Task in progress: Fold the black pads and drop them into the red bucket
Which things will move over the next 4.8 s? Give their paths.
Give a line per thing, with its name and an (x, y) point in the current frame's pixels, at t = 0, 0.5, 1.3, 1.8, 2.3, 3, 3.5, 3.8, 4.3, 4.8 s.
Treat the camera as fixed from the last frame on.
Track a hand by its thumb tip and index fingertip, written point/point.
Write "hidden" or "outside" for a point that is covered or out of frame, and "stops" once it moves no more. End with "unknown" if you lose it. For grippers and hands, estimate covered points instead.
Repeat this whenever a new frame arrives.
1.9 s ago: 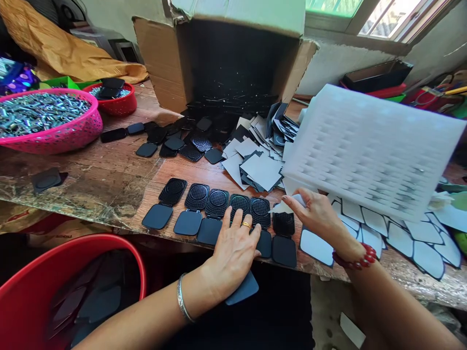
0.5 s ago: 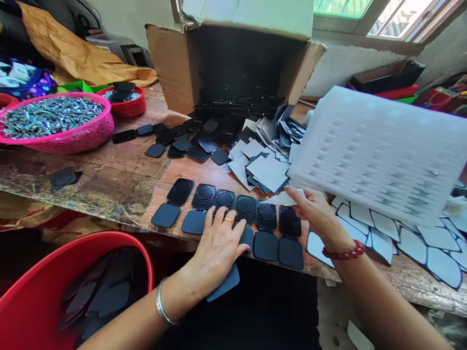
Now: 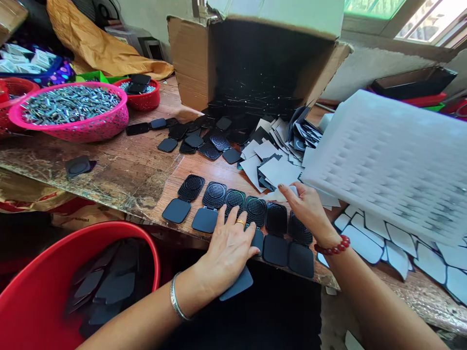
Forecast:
small translucent glue bottle: (285, 193) (286, 194) (266, 194) (287, 195) (271, 189) (259, 184) (246, 193) (242, 182) (265, 183) (246, 173)
dark square pad: (237, 284) (237, 283) (238, 283) (238, 283) (215, 271) (219, 271) (219, 271) (219, 271) (219, 272) (200, 261)
left hand: (258, 249)/(254, 225) (259, 249)/(254, 226) (259, 249)/(255, 224) (259, 248)/(253, 225) (233, 234)/(232, 215) (234, 236)/(231, 214) (233, 236)/(231, 214) (234, 236)/(231, 214) (234, 236)/(231, 215) (214, 221)/(213, 208)
right hand: (280, 185)/(290, 200) (279, 186)/(287, 199) (259, 187)/(272, 196) (281, 186)/(294, 199) (265, 178)/(272, 192) (253, 177)/(262, 187) (239, 187)/(253, 196) (234, 178)/(245, 186) (259, 176)/(266, 187) (238, 166)/(248, 181)

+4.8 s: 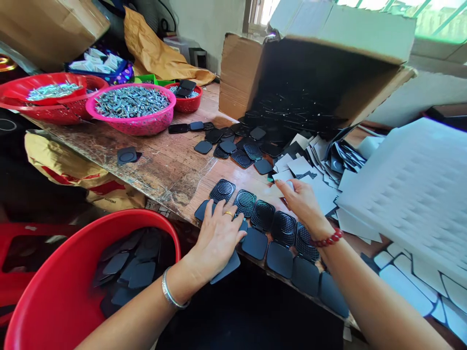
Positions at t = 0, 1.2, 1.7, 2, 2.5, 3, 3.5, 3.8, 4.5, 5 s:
small translucent glue bottle: (283, 188) (256, 185) (276, 187) (277, 183) (253, 172) (248, 176) (230, 172) (237, 174) (286, 200) (419, 300)
dark square pad: (226, 268) (229, 266) (230, 266) (213, 252) (212, 249) (212, 250) (213, 250) (213, 250) (208, 244) hidden
left hand: (244, 230)/(243, 217) (245, 231)/(242, 217) (246, 232)/(243, 217) (230, 216)/(231, 201) (222, 217)/(222, 202) (223, 216)/(221, 201) (222, 217)/(221, 202) (222, 216)/(221, 202) (222, 212)/(221, 204) (243, 221)/(239, 209)
right hand: (276, 179)/(283, 195) (249, 181)/(259, 190) (269, 182)/(281, 192) (268, 174)/(277, 188) (246, 166)/(258, 176) (242, 173)/(254, 180) (225, 169)/(233, 177) (232, 167)/(241, 175) (289, 198)/(285, 200) (405, 301)/(399, 284)

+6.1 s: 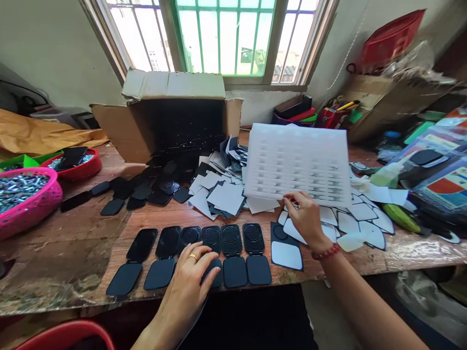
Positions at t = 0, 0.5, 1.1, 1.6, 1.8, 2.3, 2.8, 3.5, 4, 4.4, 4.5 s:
silver ring: hidden hidden (334, 166) (254, 232) stops
silver ring: hidden hidden hidden hidden hidden hidden hidden (279, 201) (229, 234) stops
dark square pad: hidden hidden (238, 326) (243, 316) (243, 315) (241, 311) (229, 316) (205, 318) (213, 316) (208, 319) (206, 320)
left hand: (214, 267)/(218, 258) (212, 266)/(215, 258) (251, 273)/(258, 258) (257, 273)/(252, 251) (257, 273)/(253, 252) (256, 273)/(253, 255) (246, 266)/(251, 251) (221, 267)/(224, 248) (229, 271)/(227, 251) (225, 270)/(227, 251) (222, 269)/(226, 249)
right hand: (284, 198)/(281, 200) (341, 168)/(334, 167) (339, 162)/(340, 163) (260, 225)/(256, 226) (258, 224)/(255, 225) (259, 236)/(253, 236) (343, 186)/(344, 188) (285, 203)/(285, 198) (234, 227)/(230, 228) (265, 224)/(260, 227) (285, 209)/(281, 213)

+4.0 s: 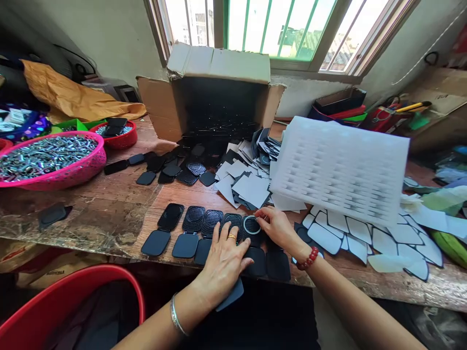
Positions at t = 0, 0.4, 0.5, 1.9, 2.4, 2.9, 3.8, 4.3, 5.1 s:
silver ring: hidden hidden hidden hidden hidden hidden (361, 175) (213, 216) (212, 219)
dark square pad: (231, 295) (226, 296) (224, 296) (213, 296) (213, 299) (204, 296) (187, 290) (195, 292) (187, 289)
left hand: (250, 259)/(249, 240) (244, 257)/(248, 239) (241, 255)/(248, 238) (230, 258)/(231, 239) (231, 259)/(232, 240) (225, 252)/(229, 238) (207, 251)/(207, 233) (211, 254)/(209, 234) (208, 245)/(210, 230)
right hand: (258, 218)/(254, 219) (296, 223)/(289, 224) (323, 213)/(317, 216) (237, 213)/(235, 214) (245, 224)/(236, 224) (396, 190)/(392, 194) (366, 179)/(368, 169) (218, 208)/(215, 208) (242, 233)/(238, 237)

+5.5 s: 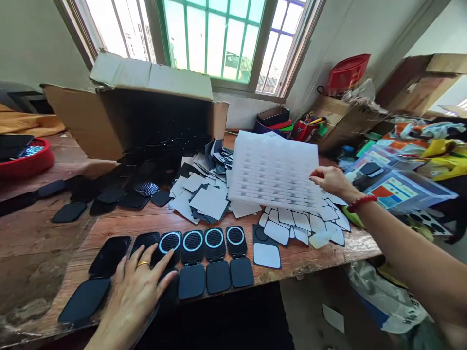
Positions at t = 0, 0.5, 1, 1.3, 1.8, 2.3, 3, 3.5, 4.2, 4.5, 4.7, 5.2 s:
silver ring: hidden hidden (201, 215) (143, 243) stops
silver ring: hidden hidden hidden hidden hidden hidden hidden (210, 217) (117, 246) (116, 248) stops
dark square pad: (133, 344) (129, 343) (124, 343) (129, 338) (129, 337) hidden hidden hidden hidden hidden hidden hidden
left hand: (166, 268)/(169, 253) (169, 266)/(172, 253) (146, 277)/(143, 261) (145, 281)/(142, 263) (146, 281)/(144, 262) (140, 275)/(143, 259) (157, 274)/(159, 257) (106, 280)/(127, 266) (107, 288)/(109, 270) (105, 286)/(109, 273) (105, 281)/(107, 263) (108, 281)/(117, 267)
right hand: (310, 179)/(309, 181) (294, 183)/(299, 185) (200, 210)/(206, 208) (148, 233)/(146, 235) (153, 238)/(146, 242) (259, 212)/(259, 217) (296, 196)/(303, 198) (214, 211)/(213, 210) (118, 238)/(116, 240) (123, 236)/(118, 247) (123, 239)/(117, 248) (207, 275)/(201, 283)

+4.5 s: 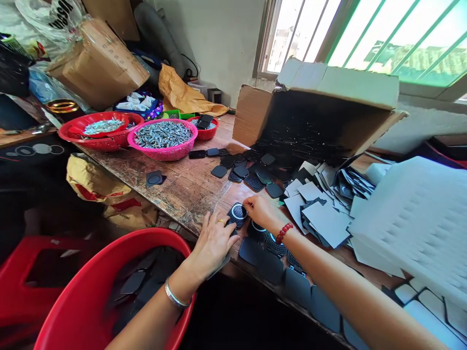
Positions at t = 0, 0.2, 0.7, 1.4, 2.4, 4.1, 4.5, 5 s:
white foam tray: (423, 224) (423, 224) (423, 224) (423, 224) (423, 224) outside outside outside
dark square pad: hidden hidden hidden hidden hidden (394, 244) (378, 269) hidden
left hand: (236, 236)/(237, 227) (235, 232)/(237, 220) (234, 232)/(237, 225) (293, 275)/(294, 259) (321, 293)/(327, 286) (440, 254)/(430, 250) (445, 293)/(439, 291) (329, 276)/(306, 264)
right hand: (247, 206)/(243, 212) (251, 209)/(244, 213) (339, 304)/(325, 304) (440, 349)/outside (444, 313)/(429, 297) outside outside outside

